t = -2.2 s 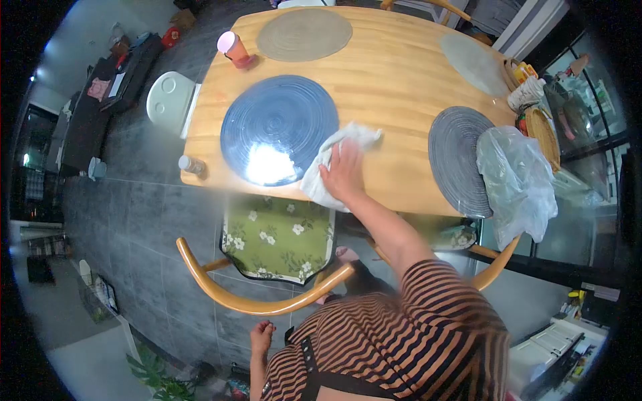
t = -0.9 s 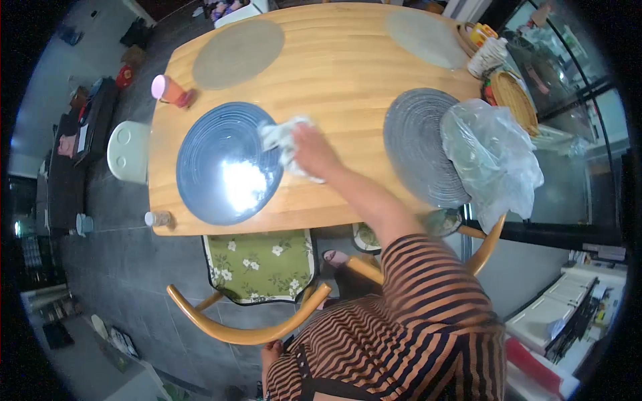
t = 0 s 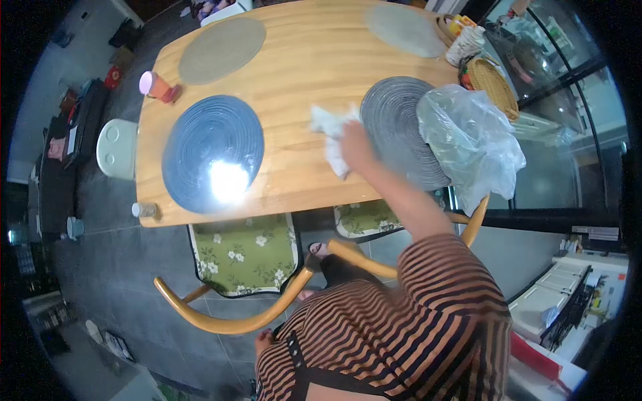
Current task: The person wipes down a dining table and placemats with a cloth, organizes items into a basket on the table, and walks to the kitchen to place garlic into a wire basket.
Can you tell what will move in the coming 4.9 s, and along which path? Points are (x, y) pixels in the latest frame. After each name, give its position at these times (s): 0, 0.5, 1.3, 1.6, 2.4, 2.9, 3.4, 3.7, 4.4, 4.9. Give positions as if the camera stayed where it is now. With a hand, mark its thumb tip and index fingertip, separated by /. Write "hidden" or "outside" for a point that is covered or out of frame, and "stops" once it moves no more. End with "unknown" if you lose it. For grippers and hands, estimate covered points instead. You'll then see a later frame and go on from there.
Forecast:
white cloth: (334, 135) (380, 115) (354, 176) (231, 192) (221, 189) (187, 194) (187, 191) (196, 196) (184, 118) (227, 174)
small jar with white cap: (144, 210) (144, 210) (144, 210) (144, 210) (144, 210) (144, 210) (144, 212) (130, 185) (124, 175) (172, 118)
left hand: (272, 330)/(273, 330) (273, 327)/(272, 325) (264, 339)/(265, 339) (254, 360)/(256, 359) (152, 320)/(151, 316) (133, 239)/(125, 218) (143, 218)/(145, 200) (132, 194)/(135, 176) (128, 186)/(129, 170) (179, 128)/(181, 112)
right hand: (344, 143)/(345, 131) (371, 124)/(384, 113) (346, 186)/(351, 173) (238, 199)/(240, 191) (223, 204)/(224, 189) (187, 210)/(190, 196) (184, 210)/(188, 196) (201, 202)/(206, 192) (190, 116)/(190, 109) (228, 187)/(232, 172)

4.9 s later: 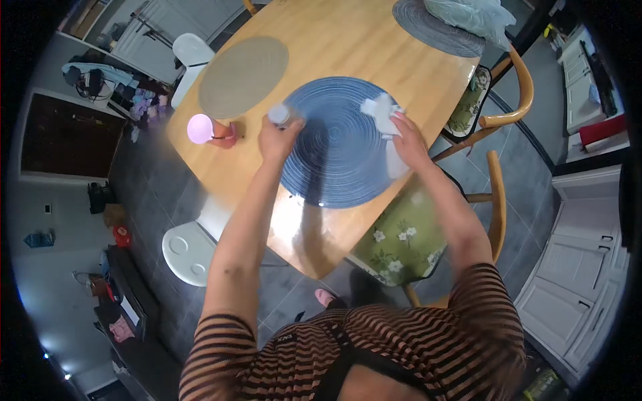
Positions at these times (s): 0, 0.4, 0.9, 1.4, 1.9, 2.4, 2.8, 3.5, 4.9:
white cloth: (386, 125) (341, 166) (290, 178) (301, 232) (259, 198) (311, 229) (241, 185) (254, 183) (253, 180)
small jar with white cap: (284, 117) (319, 122) stops
left hand: (299, 122)/(281, 115) (318, 140)/(299, 123) (250, 310)/(246, 304) (259, 321)/(258, 317) (263, 325)/(263, 321) (261, 327)/(260, 323) (261, 329)/(259, 329) (239, 338)/(242, 340) (137, 201)/(137, 193)
right hand: (395, 136)/(391, 118) (350, 190)/(347, 171) (297, 172)/(298, 155) (315, 236)/(316, 220) (265, 216)/(269, 198) (319, 256)/(318, 237) (248, 206)/(248, 187) (262, 200)/(265, 187) (248, 188)/(258, 183)

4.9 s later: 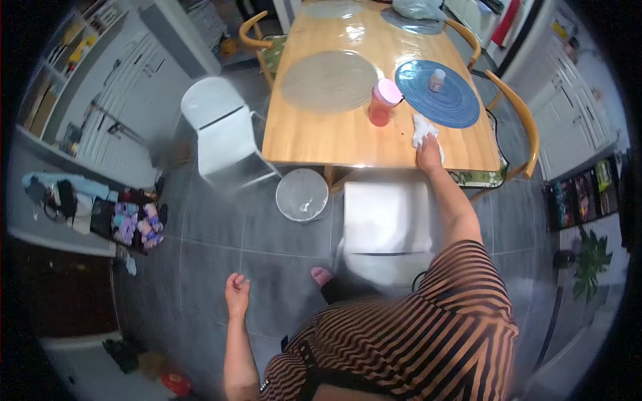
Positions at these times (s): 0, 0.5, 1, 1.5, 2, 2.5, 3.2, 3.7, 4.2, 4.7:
translucent pink bottle: (380, 109) (380, 109) (377, 108) (353, 87) (309, 59) (291, 70) (220, 114) (162, 158) (124, 140) (131, 97)
pink bottle lid with strap: (388, 91) (388, 91) (387, 88) (368, 66) (307, 27) (320, 20) (315, 72) (288, 68) (219, 63) (172, 54)
left hand: (246, 282)/(237, 275) (269, 172)/(263, 155) (251, 135)/(254, 125) (271, 108)/(274, 94) (292, 69)/(310, 55) (262, 55)/(294, 65) (204, 120)/(216, 105) (153, 161)/(154, 151) (117, 142)/(118, 135) (122, 100)/(126, 91)
right hand: (419, 147)/(424, 138) (405, 149)/(411, 139) (371, 94)/(398, 83) (353, 73)/(374, 60) (303, 20)/(315, 23) (320, 16)/(325, 13) (325, 57)/(315, 65) (298, 48)/(285, 59) (224, 50)/(220, 56) (176, 42)/(172, 51)

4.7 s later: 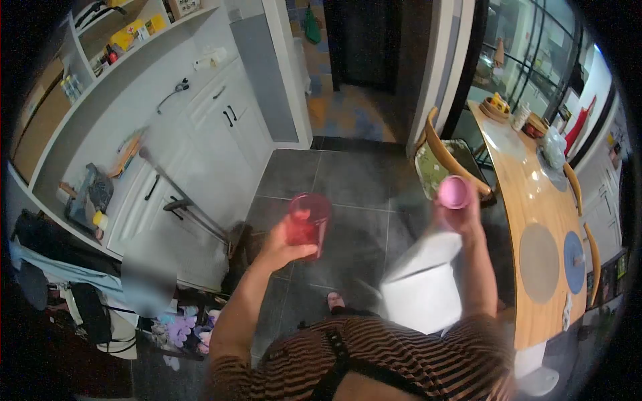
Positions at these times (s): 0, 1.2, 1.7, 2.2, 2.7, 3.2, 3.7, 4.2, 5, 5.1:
translucent pink bottle: (307, 226) (229, 54) (216, 63) (246, 59) (302, 41) (317, 29) (289, 37) (269, 37) (276, 30) (286, 41)
pink bottle lid with strap: (453, 191) hidden hidden hidden (319, 51) (360, 44) (370, 49) (360, 47) stops
left hand: (315, 249)/(309, 216) (234, 54)/(229, 54) (222, 61)/(212, 65) (254, 58)/(244, 61) (310, 41)/(299, 42) (320, 28)/(314, 30) (293, 37)/(285, 39) (271, 35)/(269, 36) (280, 34)/(274, 33) (288, 39)/(280, 41)
right hand: (474, 178)/(447, 180) (268, 44)/(271, 37) (234, 27)/(234, 16) (242, 35)/(240, 29) (316, 46)/(314, 54) (357, 40)/(357, 45) (369, 45)/(368, 50) (360, 43)/(360, 48) stops

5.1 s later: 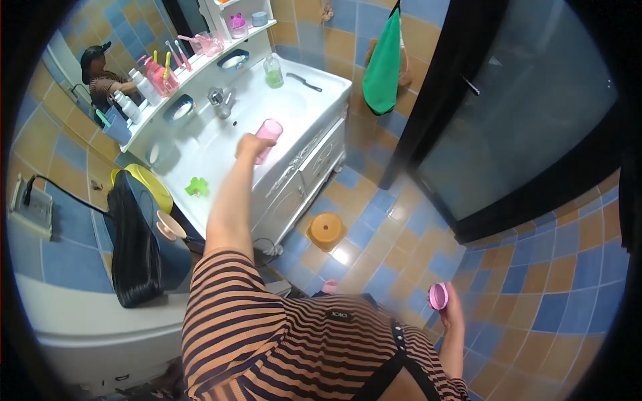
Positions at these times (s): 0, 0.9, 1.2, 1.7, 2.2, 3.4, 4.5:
translucent pink bottle: (266, 139) (377, 389) outside outside outside outside outside
pink bottle lid with strap: (437, 296) outside outside outside outside outside hidden
left hand: (270, 137)/(251, 134) (366, 378)/(398, 379) outside/(310, 399) outside outside outside outside
right hand: (450, 283)/(438, 287) (427, 381)/(407, 352) outside/(301, 394) outside outside (66, 308)/(60, 298) outside/(170, 396)

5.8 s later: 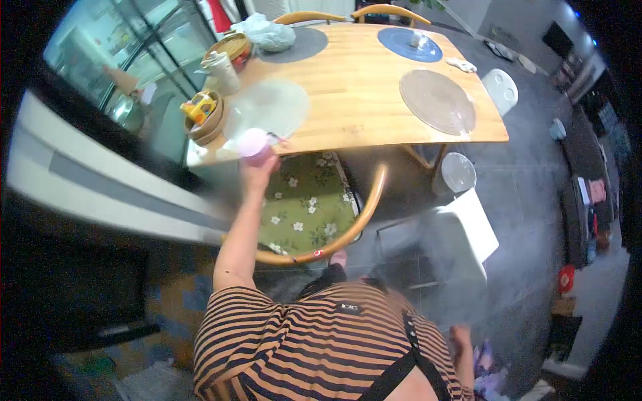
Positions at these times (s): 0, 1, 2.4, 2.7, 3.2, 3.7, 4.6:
white cloth: (461, 65) (461, 65) (461, 65) (461, 65) (460, 63) (442, 61) (491, 131)
translucent pink bottle: (258, 154) (252, 126) stops
pink bottle lid with strap: (252, 141) (243, 113) stops
white plastic chair: (463, 236) (471, 231) (515, 231) stops
left hand: (274, 157)/(255, 150) (290, 155)/(278, 150) (428, 116)/(422, 110) (427, 110)/(420, 105) (423, 141)/(415, 137) (431, 139)/(424, 136) (433, 133)/(428, 128)
right hand: (450, 331)/(451, 332) (484, 263)/(487, 259) (542, 273)/(545, 275) (517, 139)/(520, 130) (464, 68)/(466, 62) (449, 65)/(447, 64) (499, 139)/(499, 135)

